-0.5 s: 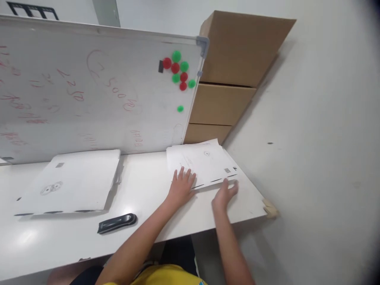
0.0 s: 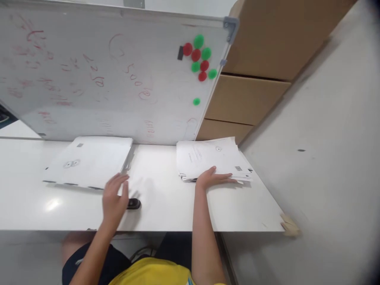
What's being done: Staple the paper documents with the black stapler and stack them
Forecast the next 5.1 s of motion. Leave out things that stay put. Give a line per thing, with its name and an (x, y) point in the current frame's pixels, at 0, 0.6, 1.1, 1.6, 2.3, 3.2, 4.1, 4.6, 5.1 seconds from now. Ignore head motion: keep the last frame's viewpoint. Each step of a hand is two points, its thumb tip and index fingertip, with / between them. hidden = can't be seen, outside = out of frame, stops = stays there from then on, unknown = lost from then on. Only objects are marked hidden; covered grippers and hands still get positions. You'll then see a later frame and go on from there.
document with two round stamps and QR code: (91, 162) (89, 168) (118, 187) (155, 220) (190, 196) (183, 200) (179, 219) (185, 217) (169, 222)
left hand: (128, 184)/(131, 178) (92, 190)/(98, 176) (137, 204)/(141, 206) (154, 251)/(158, 247) (147, 178)/(139, 160) (148, 201)/(147, 187) (128, 209)/(134, 198) stops
right hand: (213, 169)/(236, 176) (167, 182)/(166, 173) (167, 191)/(166, 183) (188, 220)/(183, 215) (224, 193)/(227, 188) (216, 201)/(224, 195) (212, 228)/(212, 220) (216, 227)/(218, 220) (204, 224)/(203, 217)

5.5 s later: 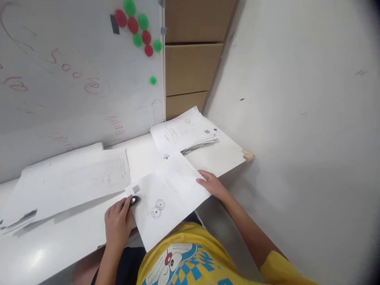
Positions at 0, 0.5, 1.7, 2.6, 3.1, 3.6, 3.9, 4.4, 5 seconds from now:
black stapler: (126, 205) (124, 211) (115, 223) (115, 223) (115, 223) (115, 223) (115, 223) (115, 223) (128, 213)
document with two round stamps and QR code: (168, 198) (184, 138) (186, 136) stops
document with printed table: (86, 180) (86, 180) (94, 190) (107, 178) (127, 193) (156, 222) (176, 211) (186, 180) (182, 194)
left hand: (130, 209)/(132, 197) (127, 210)/(128, 201) (81, 216)/(87, 203) (102, 207)/(111, 198) (135, 219)/(142, 211) (107, 263)/(126, 237) (150, 231)/(153, 228) (147, 205)/(139, 196) (128, 213)/(125, 199)
right hand: (195, 181)/(192, 175) (205, 128)/(205, 128) (114, 200)/(110, 182) (123, 185)/(114, 179) (157, 200)/(135, 200) (189, 253)/(173, 238) (215, 183)/(212, 188) (218, 167)/(214, 161) (204, 178)/(202, 176)

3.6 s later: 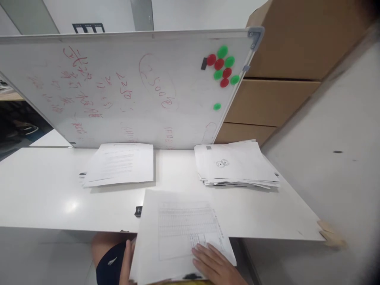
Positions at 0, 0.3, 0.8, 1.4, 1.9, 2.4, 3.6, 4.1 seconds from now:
black stapler: (140, 211) (140, 211) (140, 211) (156, 209) (152, 208) (153, 208) (147, 210) (147, 210)
document with printed table: (181, 234) (205, 237) (233, 212) (215, 223) (210, 229) (203, 232) (238, 167) (229, 164)
left hand: (129, 240)/(147, 228) (170, 238)/(171, 237) (176, 212)/(171, 199) (157, 209)/(159, 195) (155, 211)/(155, 203) (154, 212)/(157, 199) (127, 223)/(132, 210) (121, 190)/(126, 177)
right hand: outside/(192, 263) (261, 236)/(252, 239) (274, 218)/(269, 208) (247, 221)/(243, 217) (244, 230)/(243, 225) (237, 226)/(236, 223) (267, 168)/(265, 166) (256, 160)/(256, 156)

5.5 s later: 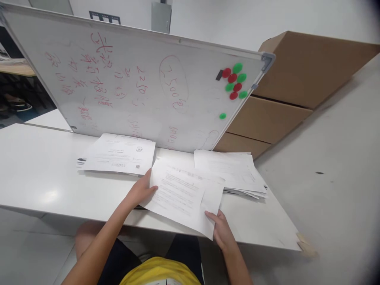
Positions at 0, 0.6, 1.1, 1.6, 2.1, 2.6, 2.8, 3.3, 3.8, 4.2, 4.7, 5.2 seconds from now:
black stapler: (141, 207) (141, 207) (141, 207) (141, 207) (150, 203) (150, 203) (151, 203) (147, 202) stops
document with text paragraphs: (183, 196) (210, 197) (204, 194) (212, 208) (210, 214) (201, 218) (201, 213) (202, 209) (246, 185) (238, 170) (237, 167) (235, 169)
left hand: (155, 186)/(150, 168) (170, 204)/(163, 197) (168, 195)/(165, 192) (168, 198)/(167, 189) (154, 205)/(158, 196) (154, 205)/(158, 196) (154, 207)/(159, 197) (170, 189)/(171, 177) (139, 194)/(134, 180) (136, 195)/(133, 187) (136, 197)/(134, 190) (135, 197)/(136, 190)
right hand: (206, 210)/(205, 204) (228, 210)/(227, 209) (245, 225)/(239, 217) (196, 226)/(201, 214) (194, 228)/(202, 219) (189, 232)/(197, 223) (187, 230)/(196, 219) (185, 227)/(186, 221) (236, 194)/(242, 188) (227, 179)/(231, 172) (229, 183)/(230, 180) (237, 177)/(245, 181)

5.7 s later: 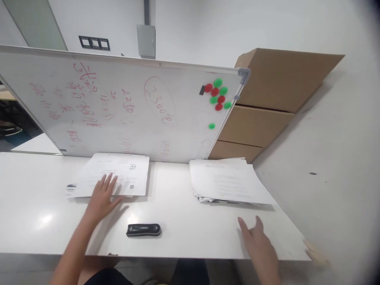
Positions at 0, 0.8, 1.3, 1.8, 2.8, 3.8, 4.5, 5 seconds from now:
black stapler: (144, 230) (144, 230) (144, 230) (144, 230) (144, 230) (149, 230) (150, 225) (150, 225)
document with letterhead and bold title: (113, 175) (154, 219) (198, 237) (215, 218) (212, 235) (203, 237) (199, 244) (206, 244)
left hand: (123, 197)/(120, 181) (163, 244)/(175, 238) (162, 237)/(157, 213) unknown
right hand: (240, 217)/(257, 217) (179, 208)/(173, 205) (224, 240)/(220, 233) (246, 224)/(238, 218) (220, 270)/(211, 243) (189, 255)/(202, 247) (183, 258)/(195, 250) (187, 260)/(197, 246)

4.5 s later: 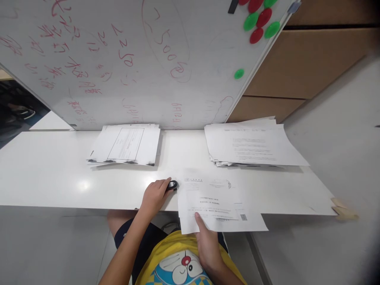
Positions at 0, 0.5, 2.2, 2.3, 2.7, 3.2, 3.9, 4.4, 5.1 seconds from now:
black stapler: (165, 187) (165, 187) (166, 187) (165, 187) (165, 187) (164, 190) (159, 193) stops
document with letterhead and bold title: (217, 201) (225, 202) hidden outside (263, 143) (255, 146) stops
document with black rectangular border: (126, 144) (126, 144) (126, 144) (126, 144) (126, 144) (126, 144) (128, 155) (161, 176) (206, 175)
white sheet with faint print: hidden hidden hidden hidden hidden hidden hidden (116, 144) (133, 152)
left hand: (171, 189)/(172, 179) (170, 188)/(170, 178) (171, 190)/(176, 180) (171, 189)/(175, 180) (171, 190)/(175, 180) (171, 192)/(175, 182) (130, 171)/(139, 167) (166, 198)/(174, 193) (144, 175)/(148, 169)

